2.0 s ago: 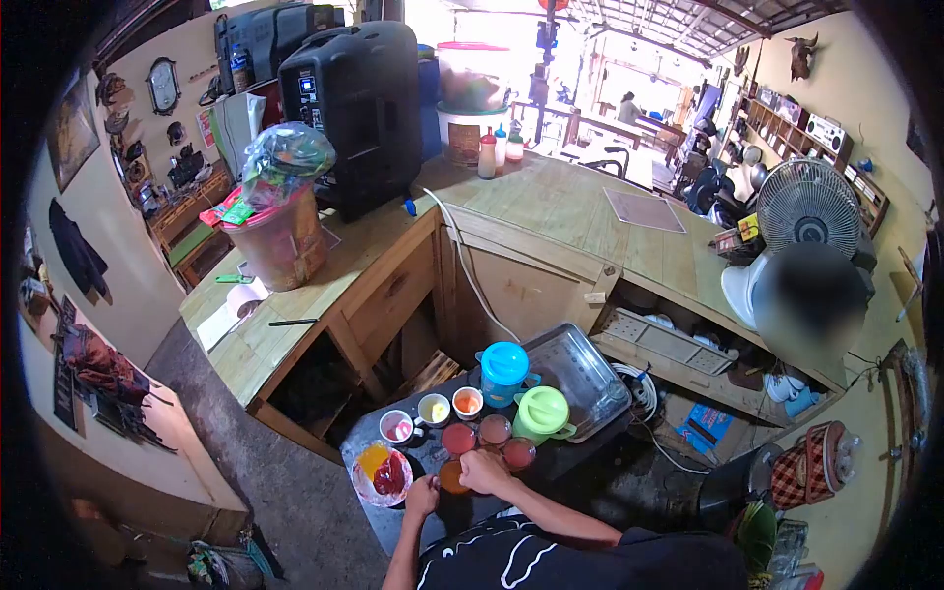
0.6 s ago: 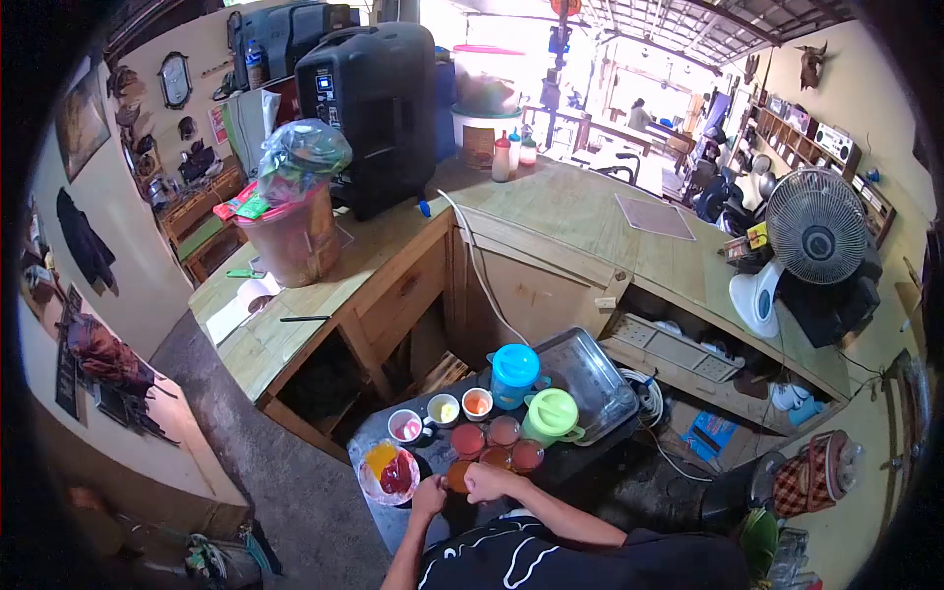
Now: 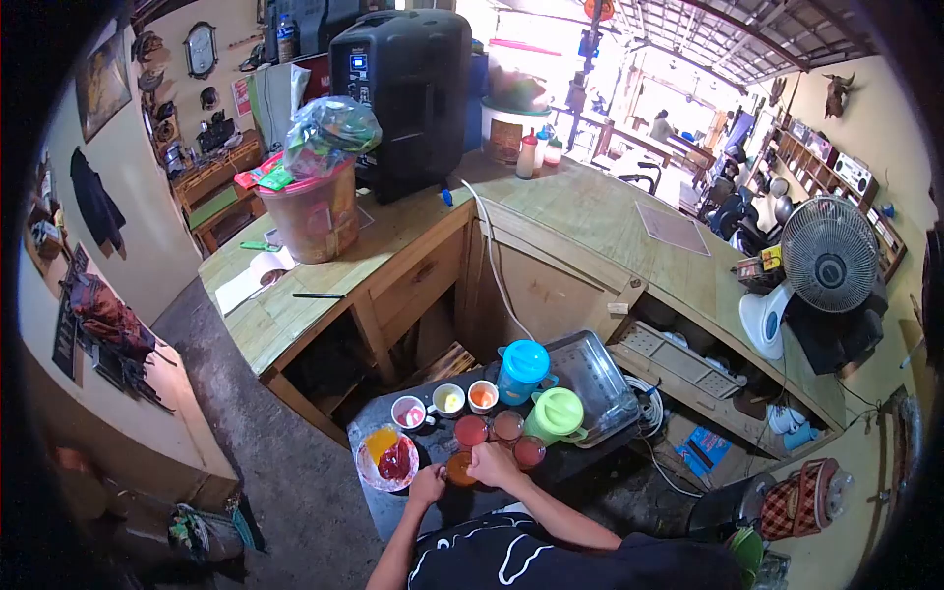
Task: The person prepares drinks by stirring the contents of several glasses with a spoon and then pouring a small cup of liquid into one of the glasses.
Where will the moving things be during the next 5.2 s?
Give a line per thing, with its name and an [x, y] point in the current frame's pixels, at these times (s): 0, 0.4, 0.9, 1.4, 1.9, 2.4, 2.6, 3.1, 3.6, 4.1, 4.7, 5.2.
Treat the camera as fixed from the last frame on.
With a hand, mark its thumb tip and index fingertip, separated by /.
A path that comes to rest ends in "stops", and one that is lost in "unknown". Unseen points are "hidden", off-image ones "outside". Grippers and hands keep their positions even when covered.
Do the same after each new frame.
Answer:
right hand: [469, 468]/[480, 468] [474, 467]/[483, 464] [471, 480]/[479, 476] [464, 482]/[473, 481] [465, 470]/[475, 471] [476, 463]/[485, 460] [468, 490]/[476, 486] [462, 479]/[470, 479] [470, 467]/[480, 468] [474, 475]/[483, 474] [464, 477]/[473, 476] [472, 464]/[481, 466]

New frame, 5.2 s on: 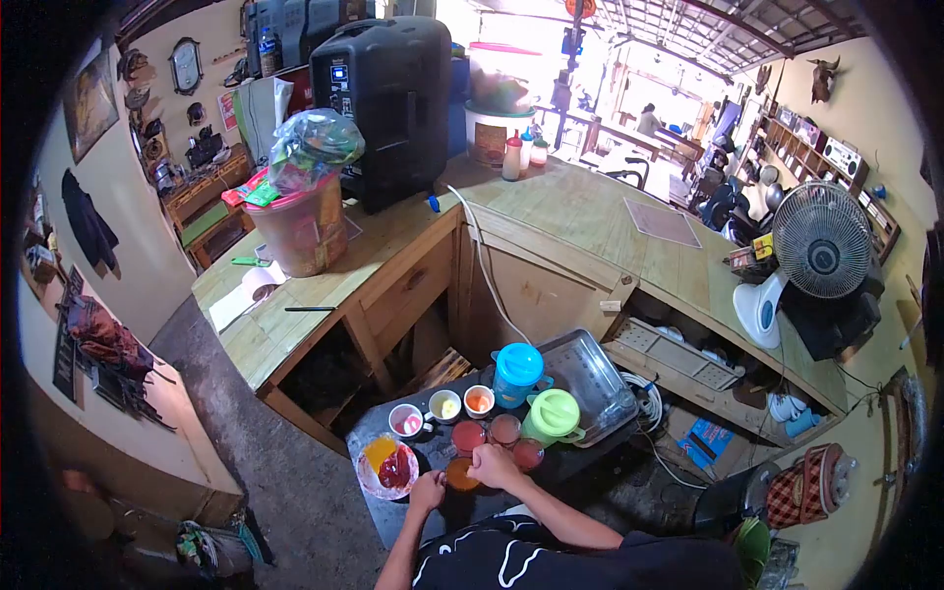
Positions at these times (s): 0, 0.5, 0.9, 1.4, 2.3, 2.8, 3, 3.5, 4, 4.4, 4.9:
right hand: [470, 470]/[480, 471] [472, 490]/[480, 486] [470, 494]/[477, 489] [467, 480]/[475, 479] [478, 471]/[486, 471] [473, 494]/[481, 490] [471, 469]/[480, 469] [478, 469]/[485, 466] [477, 482]/[484, 479] [478, 484]/[485, 481] [467, 493]/[474, 491]

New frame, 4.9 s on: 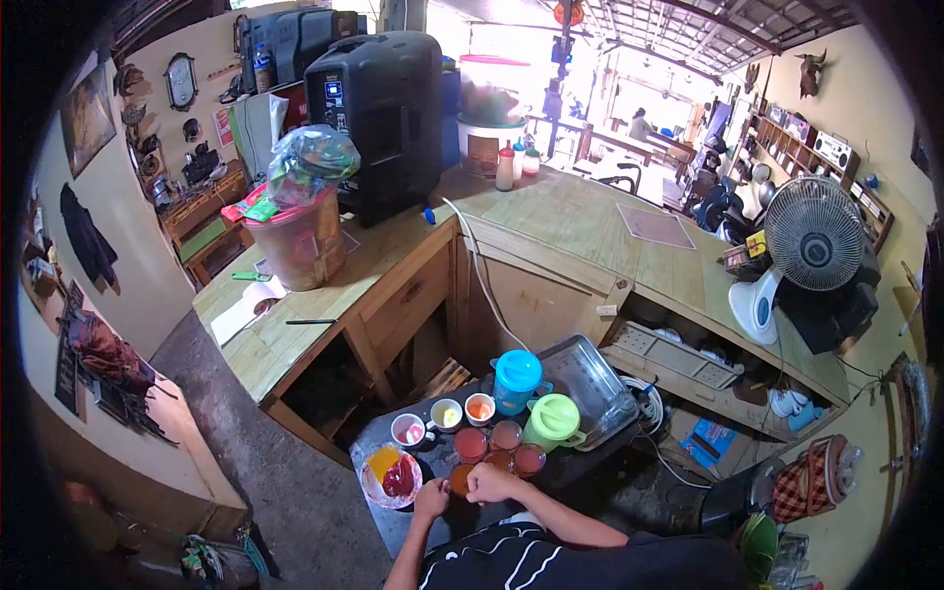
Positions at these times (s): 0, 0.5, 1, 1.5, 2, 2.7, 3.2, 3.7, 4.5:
right hand: [471, 499]/[478, 496] [470, 484]/[477, 482] [475, 479]/[485, 477] [479, 486]/[487, 484] [474, 498]/[480, 495] [477, 490]/[484, 487] [471, 495]/[480, 493] [473, 479]/[482, 479] [475, 474]/[483, 471]

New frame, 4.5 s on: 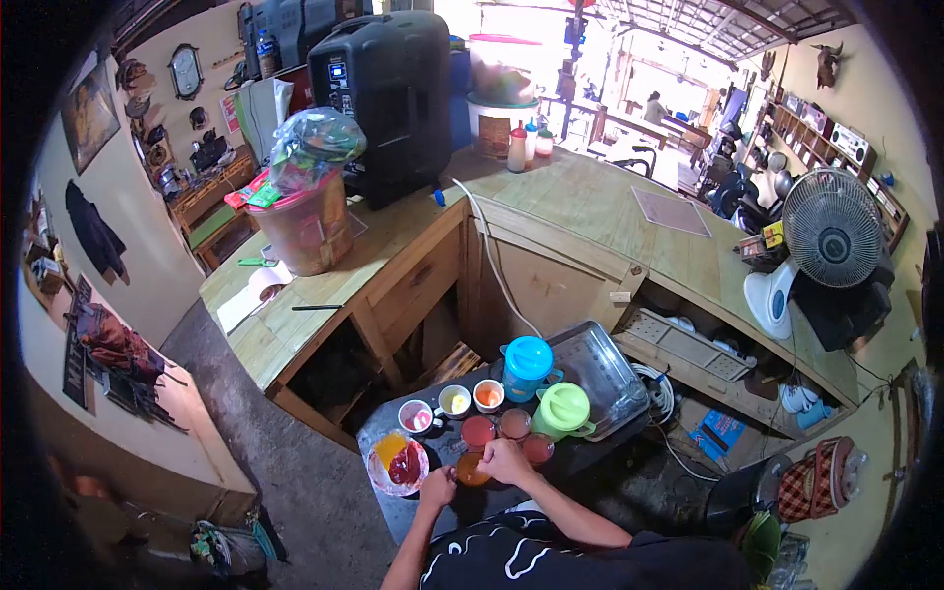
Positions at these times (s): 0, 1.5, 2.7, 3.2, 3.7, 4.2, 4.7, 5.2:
right hand: [481, 463]/[490, 461] [477, 485]/[486, 481] [478, 482]/[487, 480] [485, 470]/[494, 469] [486, 477]/[495, 477] [479, 487]/[488, 484] [477, 476]/[487, 476] [485, 471]/[494, 468]

